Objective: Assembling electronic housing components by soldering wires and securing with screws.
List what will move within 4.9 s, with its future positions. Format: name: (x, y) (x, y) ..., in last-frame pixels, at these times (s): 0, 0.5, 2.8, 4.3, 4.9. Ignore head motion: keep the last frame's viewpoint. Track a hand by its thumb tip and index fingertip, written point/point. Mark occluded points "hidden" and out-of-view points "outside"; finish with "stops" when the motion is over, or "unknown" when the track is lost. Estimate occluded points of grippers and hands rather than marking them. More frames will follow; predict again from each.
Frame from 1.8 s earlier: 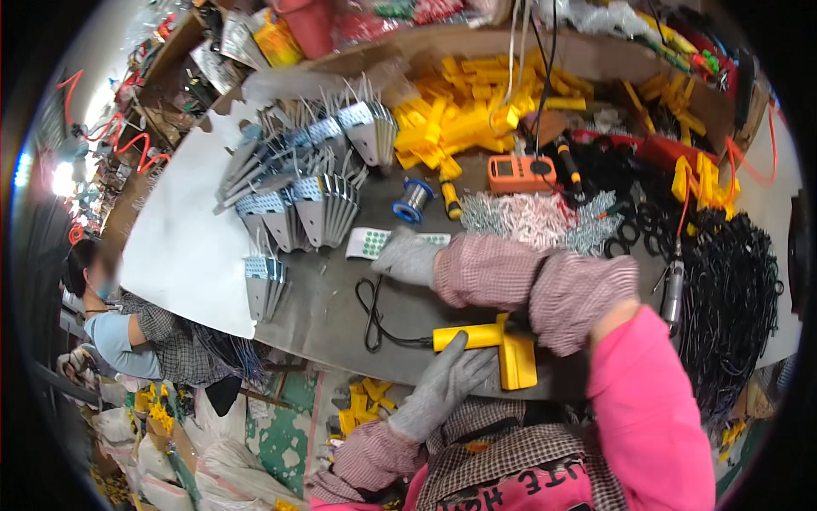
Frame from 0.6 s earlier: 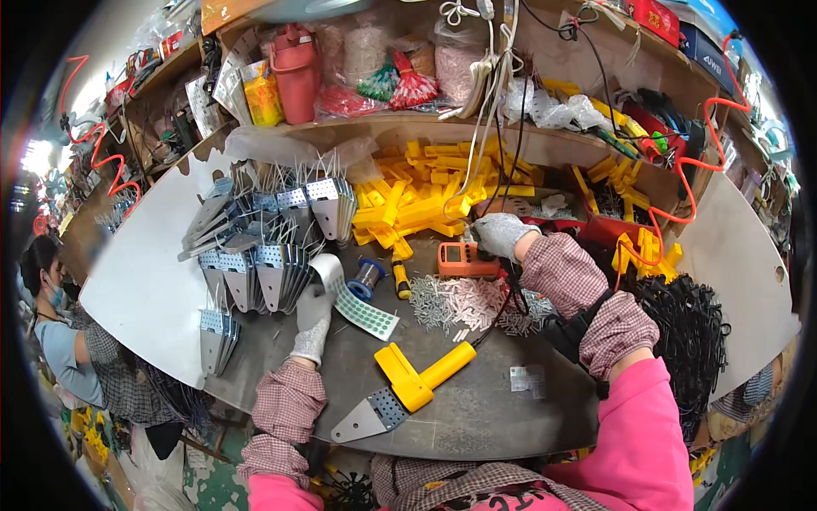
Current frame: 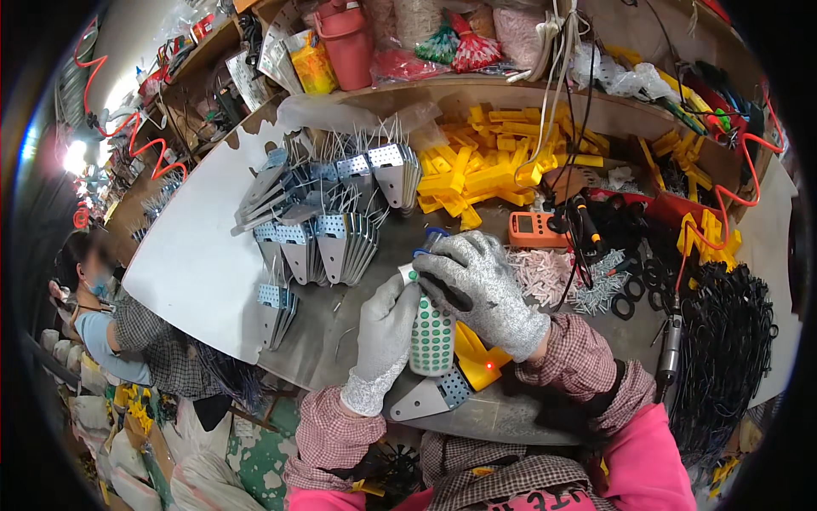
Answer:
sheet of green dot stickers: (431, 330) (409, 276) (383, 304) stops
perforated metal heating plate: hidden hidden hidden (523, 335) (567, 365)
left hand: (416, 289)/(421, 277) (411, 289)/(408, 281) (361, 422)/(363, 408) (517, 416)/(542, 380) (519, 403)/(531, 355)
right hand: (434, 295)/(423, 265) (428, 292)/(423, 271) (496, 411)/(491, 405) (534, 348)/(516, 348) (527, 406)/(522, 387)

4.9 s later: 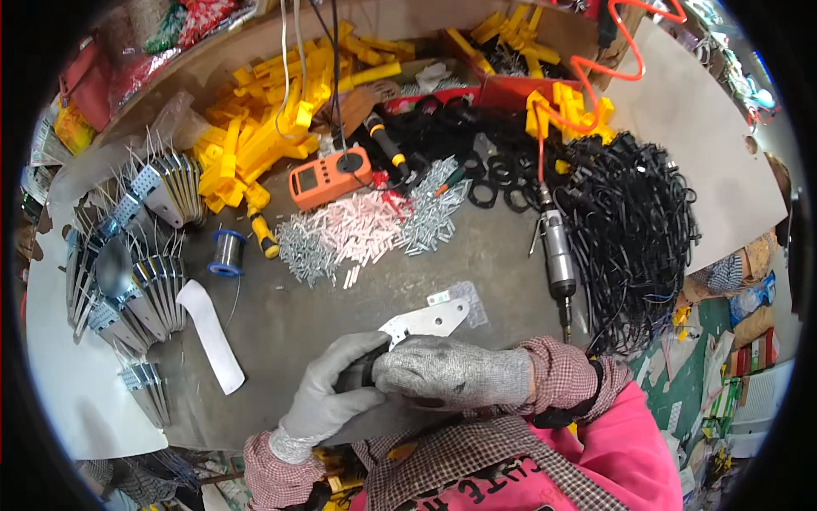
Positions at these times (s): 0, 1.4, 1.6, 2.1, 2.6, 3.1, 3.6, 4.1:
perforated metal heating plate: (424, 324) (447, 327) (455, 324) (413, 338) (416, 342) (424, 337) (430, 346) (429, 348)
yellow T-shaped housing half: hidden hidden hidden hidden (486, 83) (364, 381) (370, 380) (362, 386)
black plastic spacer: (357, 373) hidden (349, 332) (366, 358) (371, 366) (386, 356) (383, 351) (381, 348)
left hand: (384, 393)/(372, 333) (346, 337)/(362, 288) (338, 356)/(339, 298) (378, 378)/(364, 326) (382, 386)/(336, 316) (353, 330)/(340, 320) (392, 418)/(381, 345) (382, 426)/(383, 361)
right hand: (400, 387)/(384, 368) (389, 355)/(381, 340) (392, 360)/(384, 342) (435, 322)/(413, 279) (541, 87)/(546, 83) (453, 350)/(444, 296) (428, 227)/(425, 209) (436, 295)/(433, 284)

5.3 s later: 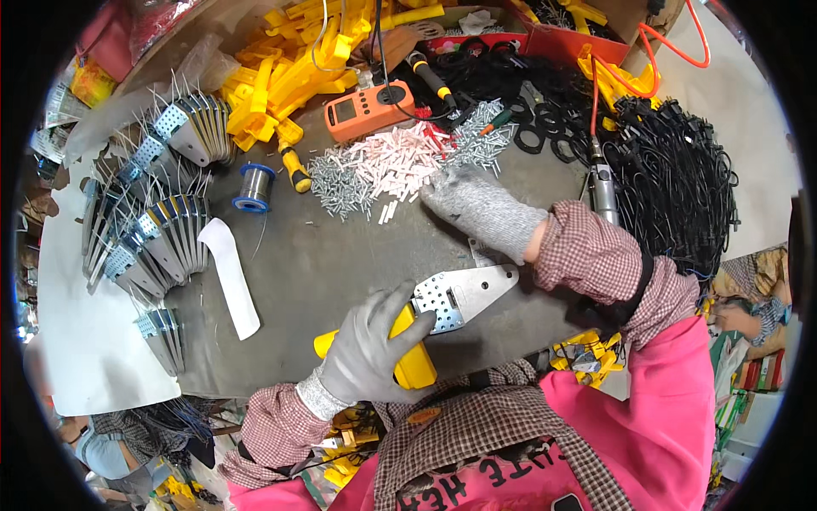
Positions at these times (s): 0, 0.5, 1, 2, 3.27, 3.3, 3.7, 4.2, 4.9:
yellow T-shaped housing half: (405, 342) (407, 346) (410, 354) (414, 347) (415, 349) (418, 350) (421, 354) stops
silver pneumatic screwdriver: (603, 195) (603, 195) (603, 195) (600, 201) (529, 247) (533, 251) (541, 260) stops
left hand: (418, 385)/(429, 320) (419, 382)/(431, 315) (424, 388)/(424, 306) (429, 383)/(439, 324) (432, 388)/(440, 321) (433, 387)/(439, 319) (436, 381)/(429, 311) (438, 386)/(432, 312) (437, 387)/(433, 313)
right hand: (451, 212)/(434, 196) (456, 199)/(442, 180) (446, 335)/(440, 325) (582, 239)/(602, 198) (543, 226)/(527, 207) (547, 229)/(531, 205) (547, 237)/(538, 217) stops

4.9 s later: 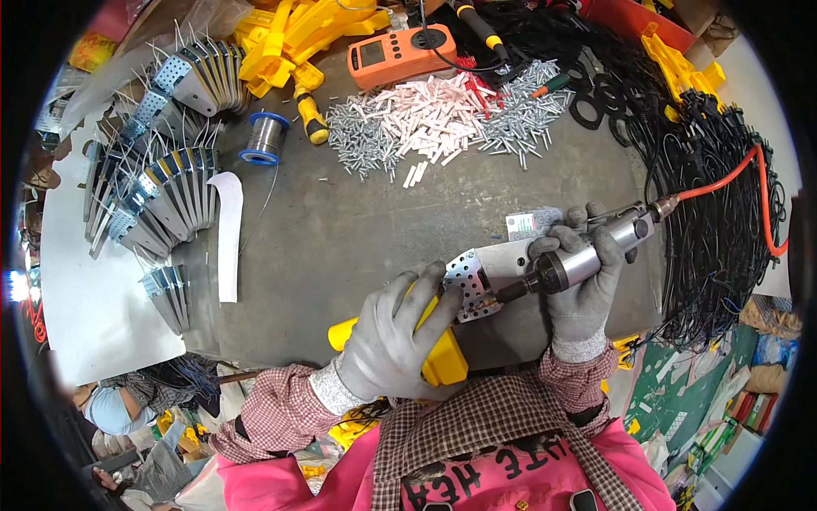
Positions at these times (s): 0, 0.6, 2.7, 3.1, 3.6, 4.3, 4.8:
perforated metal heating plate: (488, 273) (511, 279) (422, 291) (422, 294) (422, 297) (404, 312) (394, 303)
yellow T-shaped housing half: (437, 342) (385, 321) (484, 271) (484, 270) (481, 278) (469, 299) (463, 301)
silver pneumatic screwdriver: (587, 259) (628, 194) (647, 156) stops
black power cord: hidden hidden (775, 235) (783, 217) (738, 213) (579, 131) (599, 161)
black plastic spacer: hidden hidden (438, 274) (438, 274) (437, 281) (425, 304) (422, 303)
left hand: (449, 375)/(458, 297) (491, 318)/(465, 272) (412, 245)/(419, 240) (416, 244)/(423, 239) (414, 258)/(418, 252) (403, 281)/(410, 273) (441, 226)/(457, 198)
right hand: (603, 236)/(593, 208) (628, 168)/(605, 161) unknown

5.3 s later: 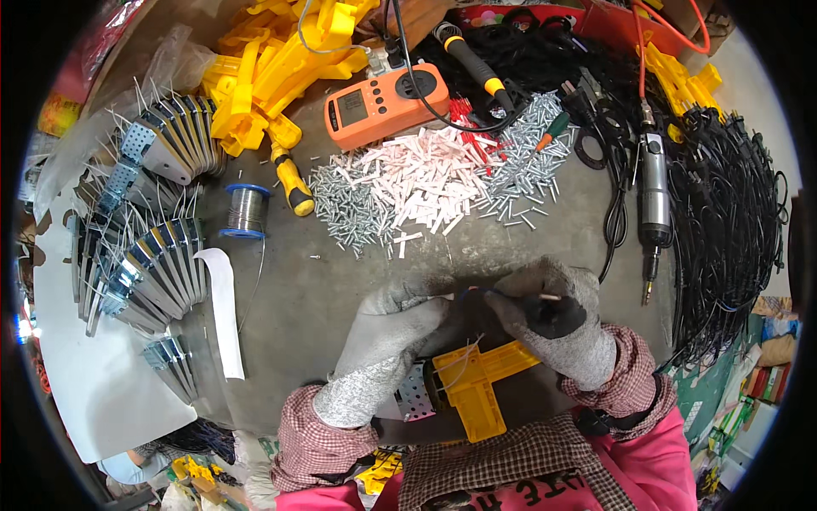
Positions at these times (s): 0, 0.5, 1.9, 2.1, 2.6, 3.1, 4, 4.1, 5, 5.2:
black power cord: (615, 217) (613, 220) (622, 226) (620, 227) (620, 225) (635, 227) (625, 226) (624, 227) (638, 240) (635, 242)
small white insulating sleeve: (443, 296) (449, 294) (468, 323) (468, 322) (479, 288) hidden hidden hidden hidden hidden
small white insulating sleeve: (549, 296) (511, 331) (424, 287) (430, 292) (462, 285) hidden hidden hidden hidden hidden
left hand: (434, 305)/(446, 280) (440, 304)/(449, 283) (431, 298)/(429, 276) (441, 301)/(440, 280) (459, 311)/(442, 298) (393, 311)/(380, 299) (463, 158)/(484, 141) (458, 152)/(479, 133) (459, 327)/(495, 311) (505, 293)/(498, 280)
right hand: (490, 311)/(496, 290) (483, 320)/(486, 307) (488, 322)/(480, 293) (489, 319)/(477, 291) (498, 306)/(488, 274) (522, 295)/(502, 252) (496, 292)/(478, 282) (498, 280)/(474, 278) (520, 260)/(514, 256) (519, 278)/(517, 266)

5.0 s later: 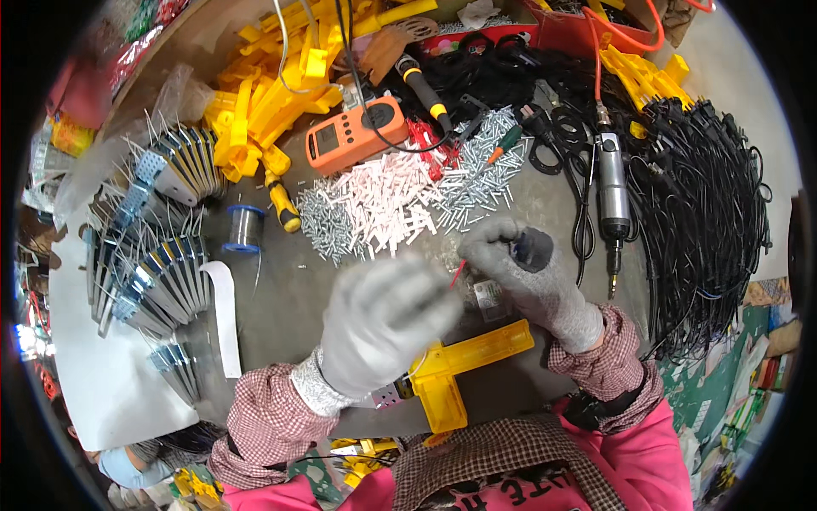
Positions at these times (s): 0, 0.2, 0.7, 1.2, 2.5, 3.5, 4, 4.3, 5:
black power cord: (582, 230) (573, 230) (559, 248) (567, 240) (537, 256) (514, 268) (507, 274) (538, 255) (556, 251)
small red-sleeved indicator lamp: (457, 272) (456, 274) (440, 331) (462, 304) (434, 326) hidden hidden hidden hidden
left hand: (417, 318)/(445, 301) (455, 286)/(451, 276) (416, 345)/(414, 341) (431, 379)/(426, 373) (419, 339)/(412, 309) (414, 347)/(408, 326) (422, 337)/(413, 299) (426, 343)/(447, 326) (420, 333)/(416, 297)
right hand: (466, 257)/(464, 255) (466, 272)/(463, 262) (458, 339)/(452, 313) (448, 325)/(453, 310) (440, 328)/(434, 317) (439, 342)/(431, 331) (441, 338)/(419, 315) (450, 338)/(445, 314) (467, 340)/(443, 321)

